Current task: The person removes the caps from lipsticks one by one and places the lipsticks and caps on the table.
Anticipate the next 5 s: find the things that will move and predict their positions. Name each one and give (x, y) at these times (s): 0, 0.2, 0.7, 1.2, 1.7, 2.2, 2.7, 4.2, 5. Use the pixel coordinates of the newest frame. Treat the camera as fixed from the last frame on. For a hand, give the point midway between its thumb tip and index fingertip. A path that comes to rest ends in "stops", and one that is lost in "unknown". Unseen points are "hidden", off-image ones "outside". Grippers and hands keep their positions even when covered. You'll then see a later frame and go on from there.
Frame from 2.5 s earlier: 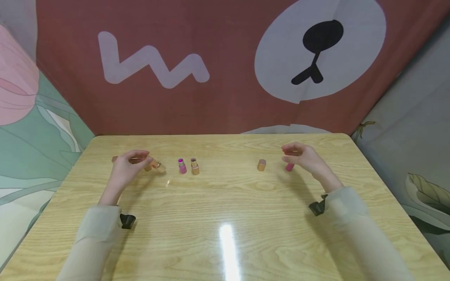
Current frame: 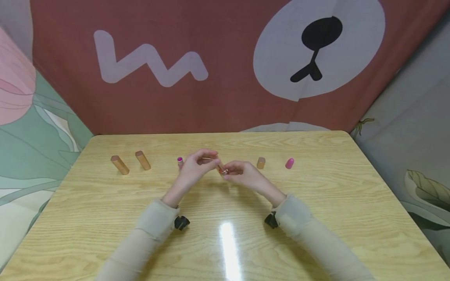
translucent peach lipstick cap: (219, 166) (221, 165) (223, 158) (223, 154) (222, 153) (212, 149) (203, 149) (164, 156) (172, 165)
round gold lipstick: (225, 172) (226, 171) (227, 169) (228, 169) (228, 169) (233, 167) (248, 156) (282, 150) (290, 151)
left hand: (220, 157) (221, 157) (225, 157) (226, 155) (224, 153) (214, 148) (203, 143) (167, 154) (175, 162)
right hand: (224, 173) (225, 172) (226, 168) (227, 167) (228, 166) (235, 170) (247, 155) (283, 143) (294, 144)

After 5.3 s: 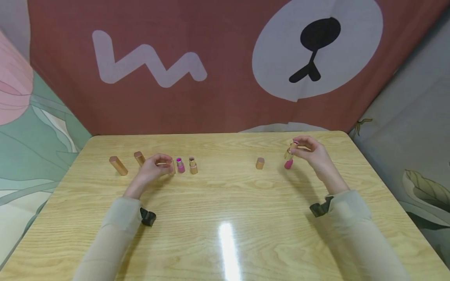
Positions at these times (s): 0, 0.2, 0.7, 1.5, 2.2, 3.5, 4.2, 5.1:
round gold lipstick: (290, 151) (289, 152) (292, 151) (301, 153) (303, 159) stops
square copper lipstick cap: (139, 156) (139, 156) (139, 156) (139, 156) (139, 156) (141, 157) (139, 158) (139, 146)
square copper lipstick with red tip: (141, 162) (141, 162) (141, 162) (141, 162) (141, 162) (145, 165) (146, 164) (150, 152)
left hand: (174, 164) (174, 165) (171, 163) (147, 151) (135, 150) (141, 154) (141, 154) (140, 142)
right hand: (294, 145) (294, 145) (296, 145) (305, 147) (307, 154) (307, 157) (306, 157) (312, 142)

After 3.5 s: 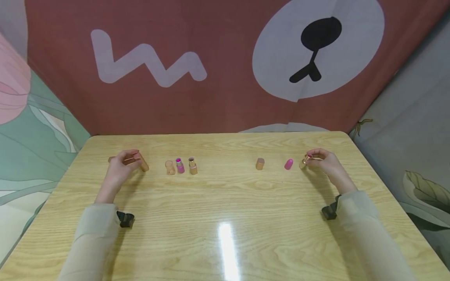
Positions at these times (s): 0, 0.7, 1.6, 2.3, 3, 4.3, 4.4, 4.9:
square copper lipstick cap: (140, 158) (139, 158) (138, 146) (166, 146) (204, 158) (221, 161) stops
square copper lipstick with red tip: (144, 165) (145, 165) (149, 153) (178, 155) (213, 169) (227, 174) (227, 174) (230, 177)
left hand: (141, 154) (140, 154) (139, 142) (168, 143) (206, 156) (225, 161) stops
right hand: (307, 158) (306, 157) (312, 142) (279, 143) (244, 160) (228, 173) stops

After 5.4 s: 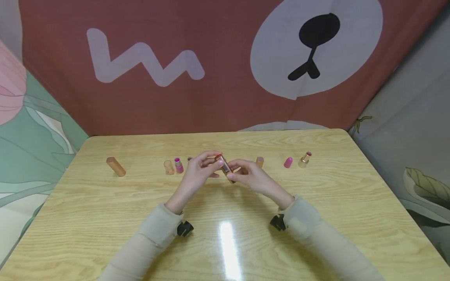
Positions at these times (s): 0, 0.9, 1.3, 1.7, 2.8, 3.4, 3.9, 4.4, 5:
square copper lipstick cap: (221, 161) (210, 157) (203, 157) (198, 158) (170, 155) (154, 157) (148, 159) (148, 162) (153, 167)
square copper lipstick with red tip: (229, 174) (241, 169) (248, 165) (251, 163) (258, 160) (262, 159) (266, 157) (270, 158) (273, 157)
left hand: (224, 158) (212, 152) (207, 153) (202, 154) (174, 152) (156, 152) (149, 155) (150, 158) (156, 162)
right hand: (228, 172) (242, 172) (248, 164) (251, 160) (262, 153) (265, 153) (268, 151) (274, 149) (277, 150)

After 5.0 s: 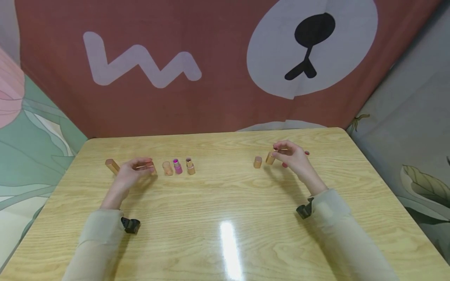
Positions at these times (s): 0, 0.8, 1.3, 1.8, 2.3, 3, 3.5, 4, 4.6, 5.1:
left hand: (154, 164) (158, 168) (158, 169) (158, 169) (158, 170) (152, 165) (133, 154) (112, 155) (110, 161) (116, 165)

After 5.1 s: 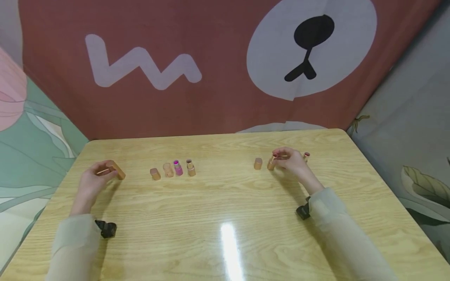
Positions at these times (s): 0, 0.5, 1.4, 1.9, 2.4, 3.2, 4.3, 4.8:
long bronze capped lipstick: (116, 169) (116, 172) (130, 157) (160, 158) (182, 165) (210, 172) (222, 170) (221, 171)
left hand: (117, 166) (119, 168) (128, 151) (156, 152) (181, 159) (210, 167) (223, 165) (223, 163)
right hand: (275, 157) (277, 154) (271, 144) (257, 151) (242, 160) (228, 171) (223, 174) (223, 173)

